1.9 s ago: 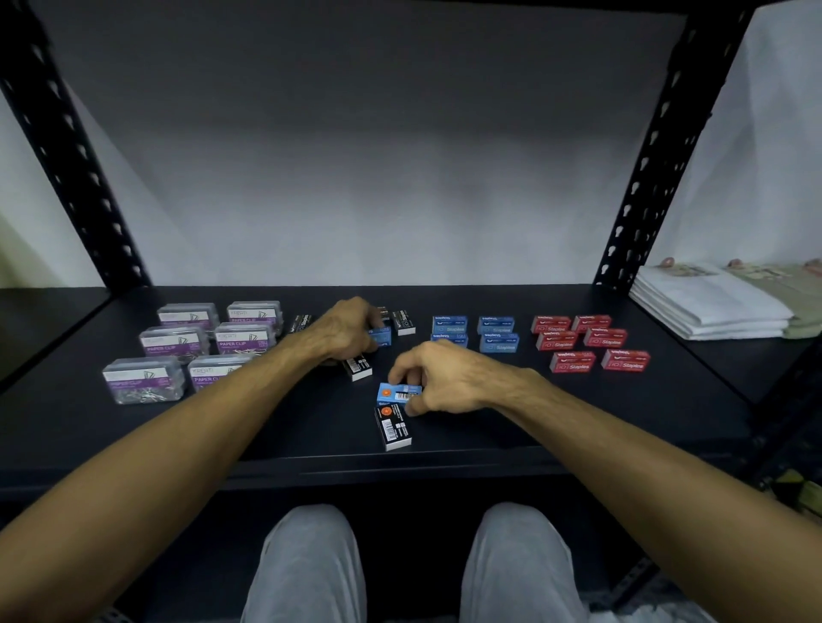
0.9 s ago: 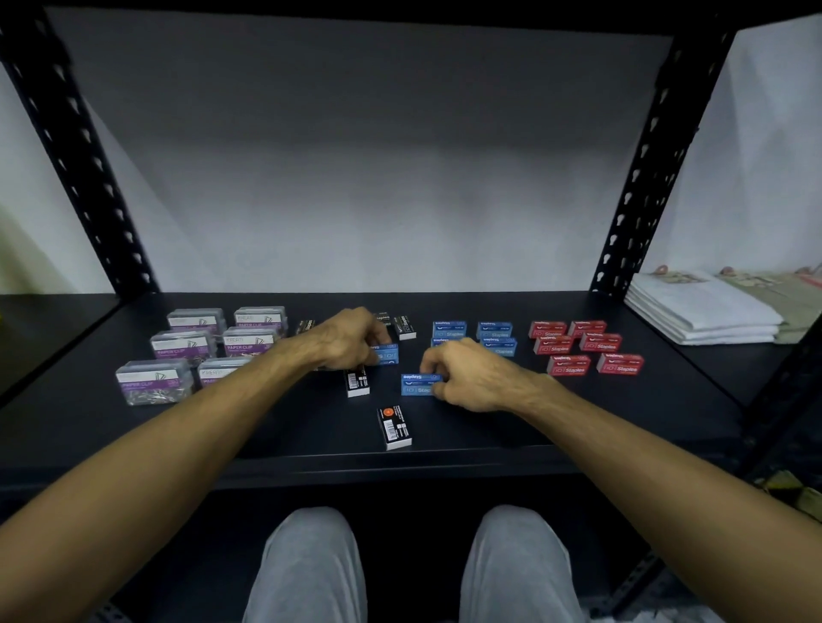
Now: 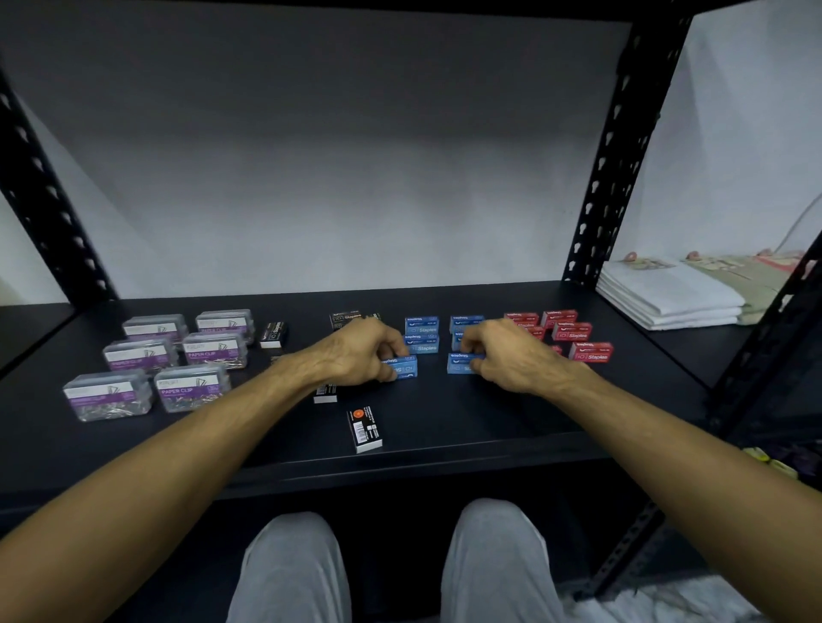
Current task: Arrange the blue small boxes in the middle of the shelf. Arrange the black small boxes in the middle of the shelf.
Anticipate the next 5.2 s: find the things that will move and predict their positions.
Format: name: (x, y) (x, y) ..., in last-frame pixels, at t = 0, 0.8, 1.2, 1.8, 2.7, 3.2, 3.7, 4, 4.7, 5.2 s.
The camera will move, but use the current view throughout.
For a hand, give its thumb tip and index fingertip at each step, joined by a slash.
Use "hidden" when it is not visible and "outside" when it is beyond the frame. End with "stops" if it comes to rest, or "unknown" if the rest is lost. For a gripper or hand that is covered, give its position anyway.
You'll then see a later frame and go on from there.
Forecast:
small blue staple box: (401, 367) (416, 357) (417, 358) (430, 360) (419, 363) stops
small black staple box: (345, 319) (345, 319) (345, 319) (345, 319) (345, 319) (344, 314) (328, 315) (319, 318) stops
small black staple box: (372, 317) (372, 317) (372, 317) (372, 317) (372, 317) (370, 324) (362, 322) (358, 319) (354, 312) (349, 304)
left hand: (397, 375)/(406, 360) (405, 360)/(412, 342) (419, 363)/(427, 336) (429, 359)/(443, 344) (337, 303)/(345, 298) (347, 320)/(345, 312) (324, 327)/(330, 310) (313, 329)/(322, 314) stops
right hand: (474, 357)/(464, 352) (480, 353)/(470, 344) (481, 354)/(469, 343) (481, 354)/(471, 344) (421, 309)/(421, 307) (365, 313)/(379, 310) (367, 333)/(384, 329) (367, 338)/(371, 316) (362, 321)/(352, 313) (363, 318)/(349, 308)

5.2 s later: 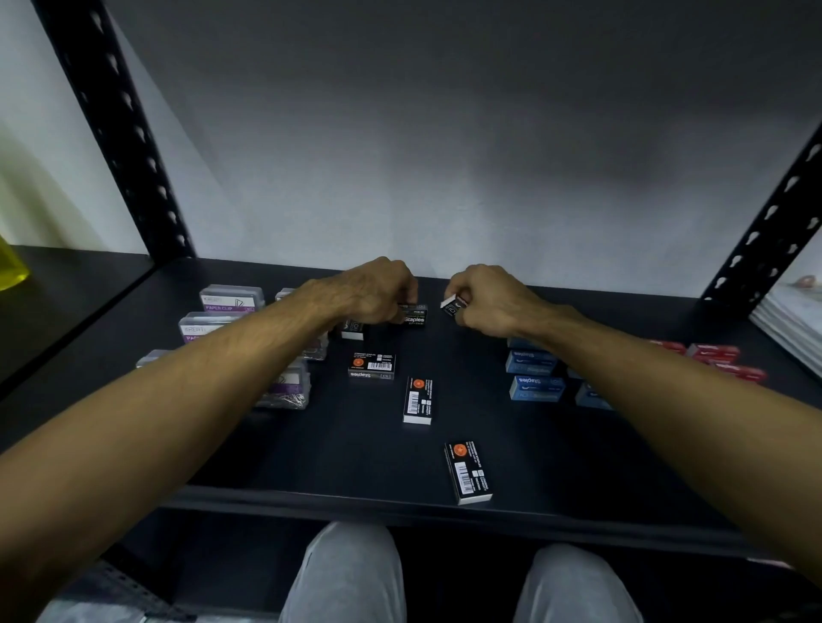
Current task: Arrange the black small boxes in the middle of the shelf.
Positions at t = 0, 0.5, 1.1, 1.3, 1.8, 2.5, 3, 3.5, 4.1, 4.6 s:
small black staple box: (353, 330) (353, 330) (353, 330) (353, 330) (355, 333) (385, 348) (391, 354) (392, 352) (402, 338) (404, 337)
small black staple box: (372, 365) (372, 365) (372, 365) (372, 365) (370, 366) (426, 365) (434, 364) (439, 361) (452, 341) (454, 340)
left hand: (402, 318)/(410, 306) (404, 319)/(413, 307) (383, 284)/(386, 284) (362, 306)/(373, 298) (367, 339)/(369, 321) (369, 357)/(398, 325) (369, 363)/(390, 343) (379, 354)/(387, 344) (395, 336)/(400, 327) (410, 327)/(406, 310)
right hand: (460, 319)/(444, 304) (465, 318)/(437, 292) (458, 309)/(438, 283) (434, 315)/(417, 294) (375, 373)/(368, 350) (442, 365)/(427, 355) (453, 368)/(434, 352) (450, 358)/(445, 346) (465, 331)/(460, 325) (468, 331)/(460, 308)

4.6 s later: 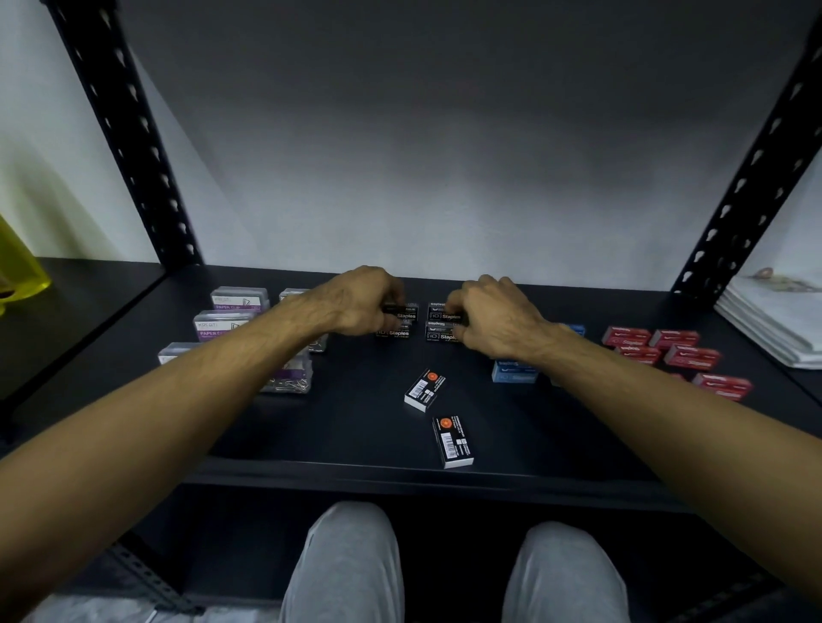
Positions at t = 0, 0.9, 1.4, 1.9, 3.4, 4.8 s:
small black staple box: (425, 389) (433, 397) (407, 392) (399, 394) (396, 391) (392, 359)
small black staple box: (452, 441) (452, 443) (441, 414) (459, 407) (459, 410) (437, 361)
left hand: (402, 320)/(398, 305) (443, 399)/(445, 377) (405, 400)/(418, 375) (399, 401)/(402, 383) (381, 389)/(410, 363) (372, 355)/(393, 343)
right hand: (454, 323)/(446, 302) (429, 453)/(454, 425) (442, 426)/(442, 402) (480, 418)/(456, 385) (470, 411)/(460, 400) (463, 359)/(452, 351)

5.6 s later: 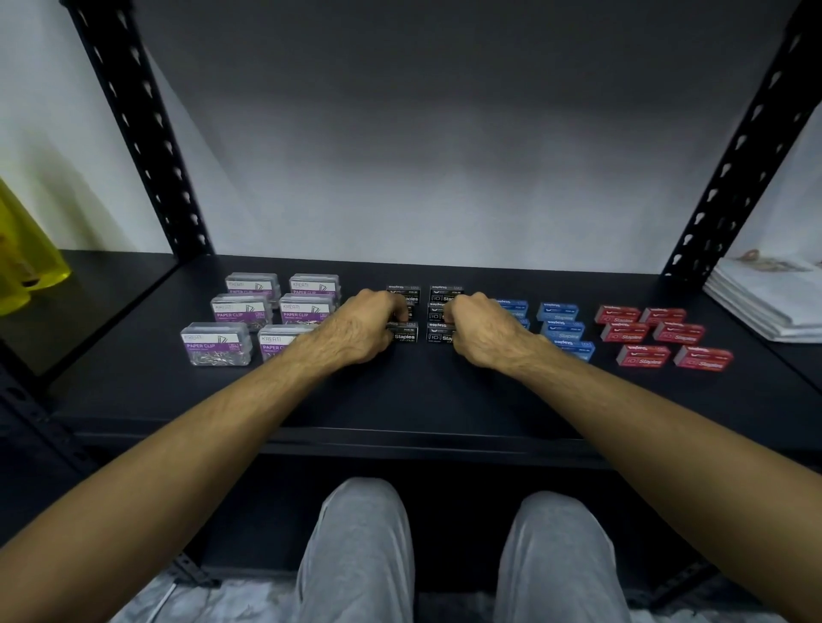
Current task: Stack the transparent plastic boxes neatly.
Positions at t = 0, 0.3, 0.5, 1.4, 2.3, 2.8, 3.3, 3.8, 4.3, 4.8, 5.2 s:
clear paper clip box with purple label: (217, 344) (217, 344) (217, 344) (198, 345) (211, 339) (212, 338) (224, 336) (236, 334) stops
clear paper clip box with purple label: (307, 308) (307, 308) (307, 308) (307, 308) (307, 308) (305, 309) (299, 309) (297, 311) (295, 311) (291, 312) (287, 309)
left hand: (382, 330)/(402, 317) (398, 305)/(399, 281) (342, 277)/(341, 256) (216, 344)/(230, 326) (226, 339)/(237, 314) (229, 336)/(243, 278) (234, 352)/(258, 294) (240, 350)/(266, 304) (240, 347)/(267, 307) (240, 349)/(267, 307) (242, 349)/(269, 298)
right hand: (464, 333)/(456, 327) (454, 321)/(448, 309) (414, 301)/(415, 293) (288, 345)/(290, 315) (289, 341)/(291, 309) (281, 344)/(287, 269) (284, 354)/(290, 290) (286, 355)/(287, 299) (287, 355)/(291, 306) (287, 355)/(289, 305) (285, 354)/(290, 299)

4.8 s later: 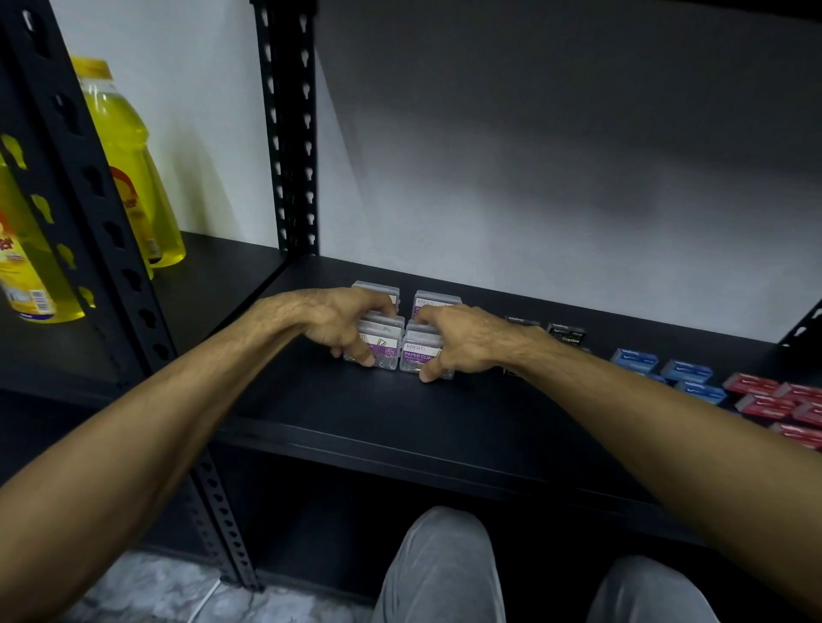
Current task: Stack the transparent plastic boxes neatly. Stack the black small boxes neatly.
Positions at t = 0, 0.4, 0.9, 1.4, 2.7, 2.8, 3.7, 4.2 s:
small black staple box: (573, 378) (573, 378) (573, 378) (573, 378) (573, 378) (573, 378) (555, 377) (544, 383)
clear paper clip box with purple label: (378, 293) (378, 293) (378, 293) (381, 305) (388, 309) stops
clear paper clip box with purple label: (437, 301) (437, 301) (437, 301) (433, 311) (440, 318) stops
left hand: (369, 362)/(393, 322) (375, 363)/(397, 313) (386, 271)/(387, 268) (392, 289)/(397, 298) (448, 270)/(446, 261) (476, 279)/(475, 273) (534, 376)/(535, 366) (527, 380)/(529, 371)
right hand: (417, 376)/(414, 323) (418, 375)/(418, 316) (434, 285)/(434, 269) (432, 295)/(418, 290) (467, 298)/(466, 288) (497, 299)/(492, 291) (577, 378)/(552, 367) (562, 381)/(538, 363)

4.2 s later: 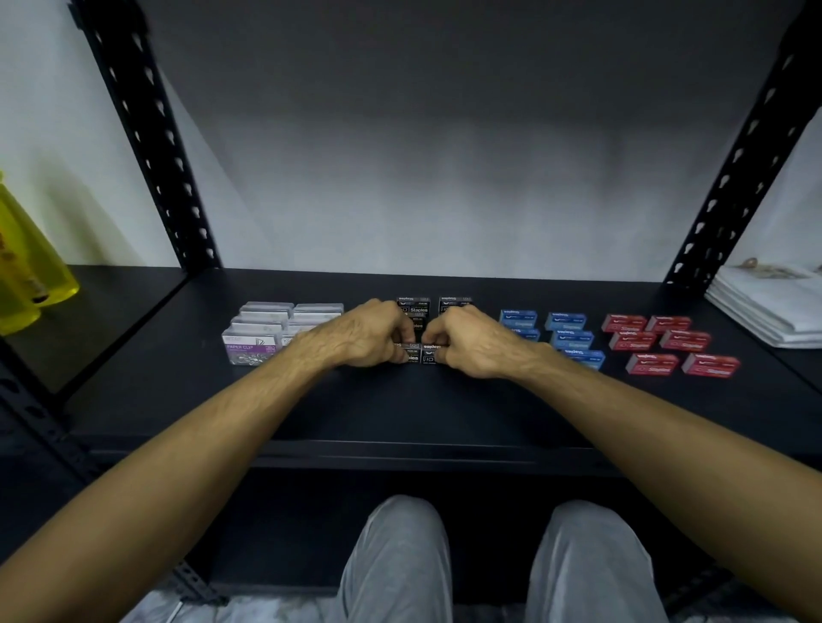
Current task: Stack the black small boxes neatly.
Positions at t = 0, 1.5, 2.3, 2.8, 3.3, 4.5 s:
small black staple box: (419, 321) (408, 326) (402, 342) stops
small black staple box: hidden (448, 325) (439, 341) (432, 342) stops
left hand: (408, 354)/(412, 345) (415, 316)/(417, 317) (408, 334)/(418, 336) (417, 342)/(416, 332) (409, 360)/(414, 341) (409, 363)/(414, 347)
right hand: (440, 349)/(421, 337) (457, 313)/(441, 318) (444, 330)/(419, 331) (432, 349)/(420, 331) (435, 363)/(421, 342) (431, 362)/(421, 348)

